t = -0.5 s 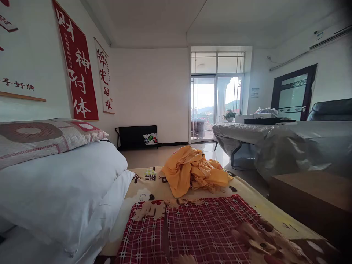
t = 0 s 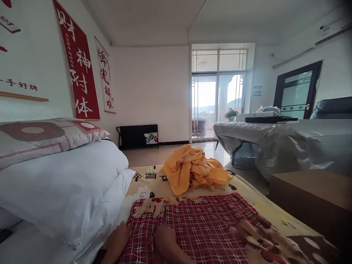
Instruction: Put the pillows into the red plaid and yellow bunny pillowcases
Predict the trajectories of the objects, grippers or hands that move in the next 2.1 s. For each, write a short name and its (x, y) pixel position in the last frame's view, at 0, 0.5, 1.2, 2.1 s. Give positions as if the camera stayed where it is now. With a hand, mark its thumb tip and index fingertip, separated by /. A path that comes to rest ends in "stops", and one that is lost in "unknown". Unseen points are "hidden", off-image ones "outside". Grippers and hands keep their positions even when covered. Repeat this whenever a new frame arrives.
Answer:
red plaid pillowcase: (195, 232) (192, 236) (194, 226) (197, 222)
left hand: (128, 223)/(125, 229) (126, 223)/(124, 228) (144, 211)/(142, 203) (140, 207)/(143, 204)
right hand: (158, 231)/(160, 232) (170, 230)/(169, 231) (155, 208)/(157, 199) (157, 209)/(158, 200)

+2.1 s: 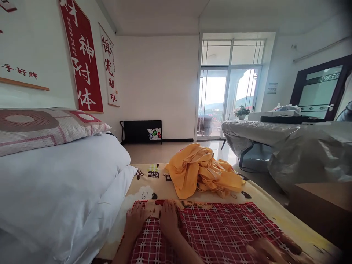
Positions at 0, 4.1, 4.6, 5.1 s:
red plaid pillowcase: (206, 235) outside outside (197, 250)
left hand: (141, 212)/(145, 207) outside unknown
right hand: (160, 215)/(162, 204) outside/(309, 260) (241, 224)/(238, 214) (231, 210)/(230, 201)

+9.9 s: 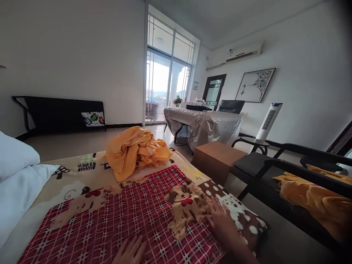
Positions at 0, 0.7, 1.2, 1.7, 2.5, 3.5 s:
red plaid pillowcase: (129, 220) (137, 213) (138, 206) (140, 200) stops
left hand: (149, 253)/(152, 233) (142, 211)/(144, 199) (128, 203)/(127, 195) (130, 191)/(128, 183) (136, 189)/(134, 182) (135, 191)/(135, 183)
right hand: (202, 213)/(202, 200) (171, 198)/(169, 187) (179, 181)/(178, 174) (164, 177)/(165, 170) (169, 175)/(169, 169) (164, 178)/(162, 171)

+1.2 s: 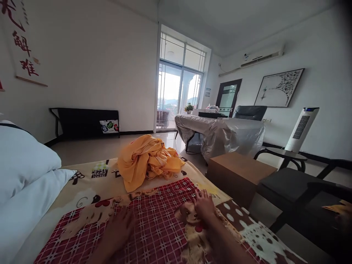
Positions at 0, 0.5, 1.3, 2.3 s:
red plaid pillowcase: (146, 226) (148, 217) stops
left hand: (136, 221)/(135, 210) (138, 206)/(136, 196) (145, 205)/(143, 195) (144, 207)/(144, 196)
right hand: (192, 199)/(191, 190) (175, 192)/(176, 184) (181, 191)/(180, 183) (175, 193)/(173, 185)

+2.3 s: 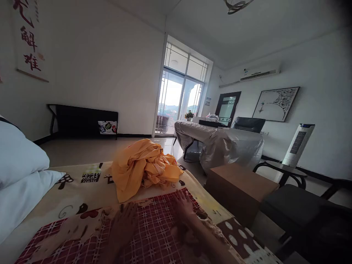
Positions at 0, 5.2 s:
red plaid pillowcase: (140, 233) (142, 225)
left hand: (136, 221)/(137, 208) (50, 239)/(67, 224)

